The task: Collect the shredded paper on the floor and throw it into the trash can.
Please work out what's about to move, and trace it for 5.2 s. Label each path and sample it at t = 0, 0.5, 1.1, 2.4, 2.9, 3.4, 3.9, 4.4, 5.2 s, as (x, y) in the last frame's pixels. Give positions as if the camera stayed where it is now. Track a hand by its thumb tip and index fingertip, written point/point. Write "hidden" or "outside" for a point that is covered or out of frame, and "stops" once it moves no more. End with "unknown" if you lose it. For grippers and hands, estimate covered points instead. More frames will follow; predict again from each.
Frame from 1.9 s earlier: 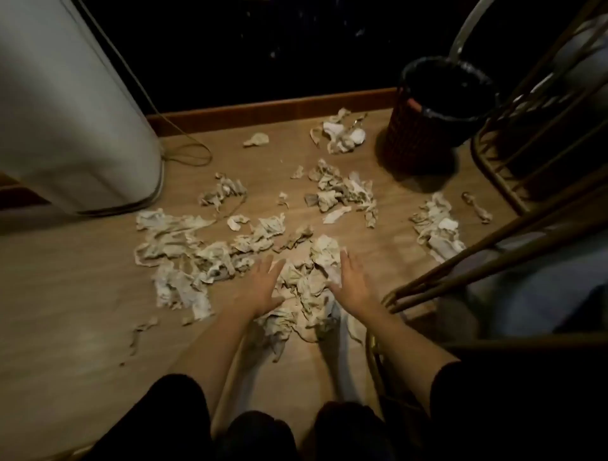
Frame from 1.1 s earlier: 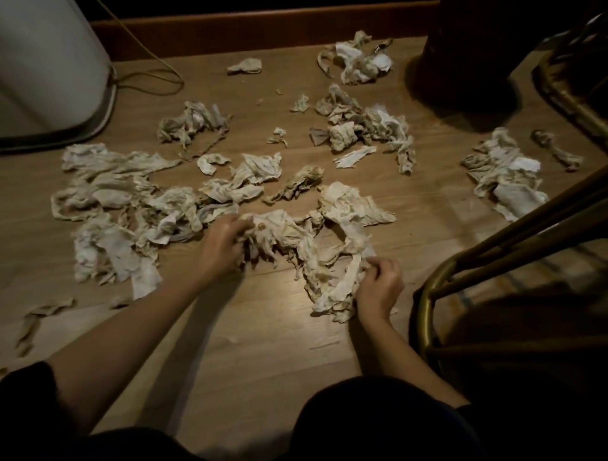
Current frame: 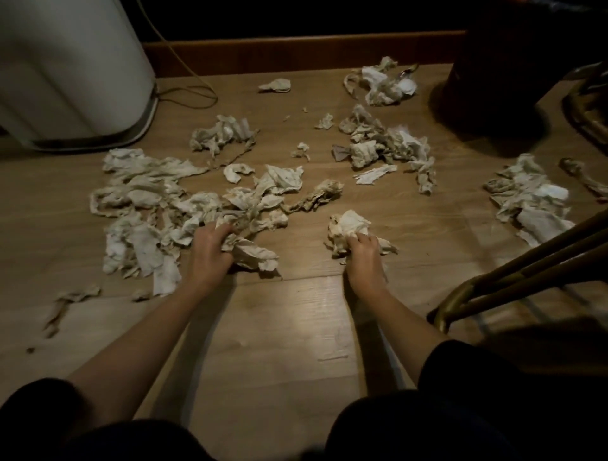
large bunch of shredded paper: (295, 238) (178, 235) (181, 236) (291, 175) (327, 130) (379, 86) outside outside hidden
bunch of shredded paper: (530, 198) (530, 198) (530, 198) (530, 198) (530, 198) (530, 198) (530, 198) (530, 198) (541, 205)
left hand: (223, 255)/(234, 236) (108, 281)/(110, 258) (156, 266)/(155, 248) (270, 184)/(281, 168) (296, 138)/(311, 119) (356, 83)/(381, 66) outside (542, 1)/outside (437, 175)/(449, 158)
right hand: (359, 254)/(350, 235) (253, 231)/(237, 219) (227, 262)/(211, 250) (331, 201)/(310, 191) (364, 161)/(359, 137) (402, 145)/(393, 133) outside (563, 2)/outside (503, 185)/(522, 180)

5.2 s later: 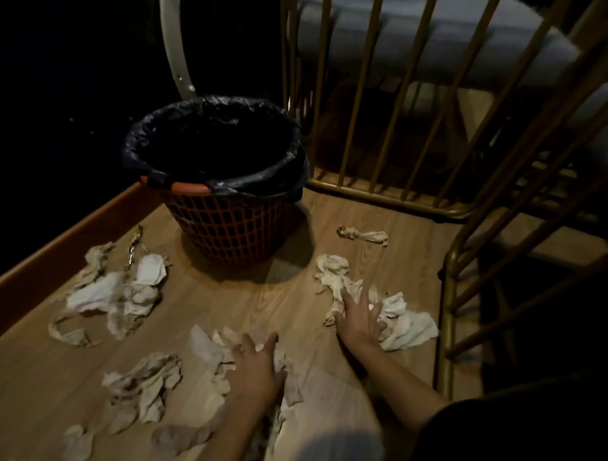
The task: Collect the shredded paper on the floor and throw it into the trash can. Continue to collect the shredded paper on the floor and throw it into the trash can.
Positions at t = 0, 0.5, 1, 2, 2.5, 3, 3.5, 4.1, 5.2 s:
bunch of shredded paper: (375, 304) (373, 287) (401, 304) (321, 278) (265, 354) (236, 359) (173, 83) (233, 170) hidden
left hand: (284, 368)/(275, 333) (297, 327)/(304, 308) (322, 300)/(331, 281) (254, 316)/(256, 292) (203, 385)/(195, 359) (171, 400)/(189, 361) (142, 123)/(148, 86) (220, 150)/(221, 128) (309, 334)/(309, 304)
right hand: (336, 310)/(342, 289) (374, 291)/(364, 274) (378, 319)/(385, 300) (320, 303)/(306, 287) (242, 396)/(248, 361) (268, 366)/(246, 350) (223, 111)/(204, 82) (241, 147)/(235, 133) (361, 236)/(353, 234)

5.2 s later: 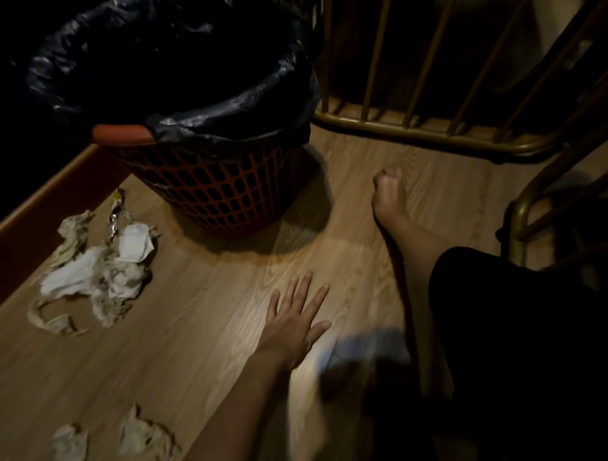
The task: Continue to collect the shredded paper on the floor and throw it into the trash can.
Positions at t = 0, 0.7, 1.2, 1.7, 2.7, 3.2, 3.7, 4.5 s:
left hand: (327, 317)/(326, 281) (86, 452)/(64, 417) outside outside outside outside outside outside
right hand: (392, 188)/(382, 186) (176, 381)/(158, 387) (151, 455)/outside outside outside outside outside outside

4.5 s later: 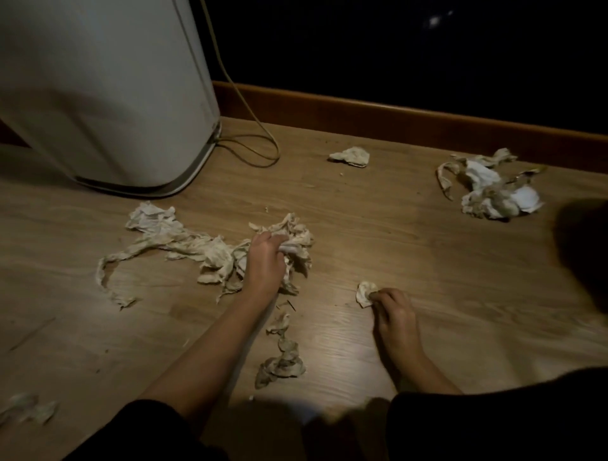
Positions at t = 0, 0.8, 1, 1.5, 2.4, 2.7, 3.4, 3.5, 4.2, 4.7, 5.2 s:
bunch of beige paper shreds: (261, 252) (204, 250) (221, 262) (229, 261) (237, 250) (241, 244) (313, 197) (362, 172) outside outside hidden
left hand: (273, 252)/(283, 233) (217, 270)/(206, 242) (207, 272)/(214, 248) (246, 288)/(220, 259) (237, 268)/(224, 248) (240, 265)/(233, 249) (302, 202)/(300, 192) (352, 181)/(352, 169) outside outside (524, 84)/(532, 76)
right hand: (377, 312)/(372, 301) (279, 341)/(268, 329) (275, 293)/(268, 292) (257, 272)/(265, 245) (281, 265)/(271, 248) (282, 223)/(271, 215) (359, 219)/(345, 204) (403, 199)/(391, 184) outside outside (567, 76)/(571, 65)

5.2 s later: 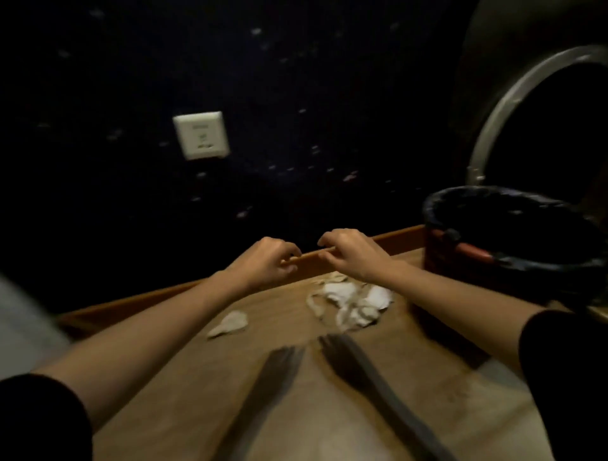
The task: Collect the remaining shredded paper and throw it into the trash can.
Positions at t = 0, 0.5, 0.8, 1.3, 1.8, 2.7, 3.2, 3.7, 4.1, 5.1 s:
left hand: (296, 266)/(301, 255) outside outside outside unknown
right hand: (319, 251)/(320, 241) outside outside outside outside outside outside outside outside outside

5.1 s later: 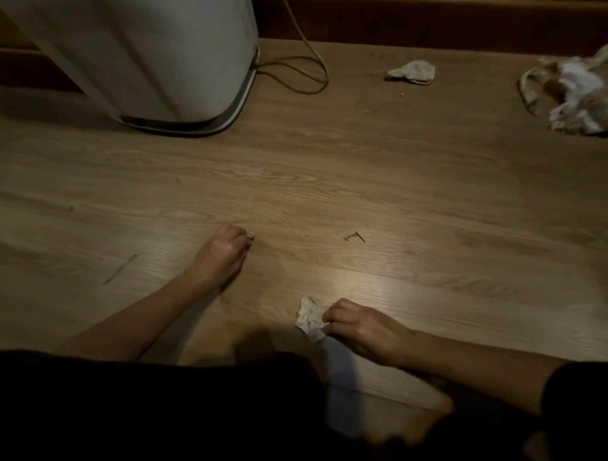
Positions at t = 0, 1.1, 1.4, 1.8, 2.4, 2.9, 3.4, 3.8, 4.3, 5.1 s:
crumpled white tissue: (312, 317) outside outside hidden hidden hidden hidden hidden hidden hidden
clump of white and beige paper: (572, 93) (572, 93) (572, 93) (572, 93) (586, 102) (562, 89) (483, 83) (510, 91) (553, 95) outside
small beige paper scrap: (414, 72) (414, 72) (414, 72) (414, 72) (414, 72) (414, 72) (435, 56) (502, 39) (553, 60) outside
left hand: (247, 242)/(244, 244) outside outside outside (576, 95)/outside (549, 63)/(568, 60) (426, 85)/(435, 63) (486, 62)/(509, 54) (531, 76)/(551, 78) outside
right hand: (330, 327)/(324, 329) outside outside outside outside (592, 102)/(584, 101) (554, 76)/(567, 65) (556, 126)/(561, 110) (603, 91)/outside outside

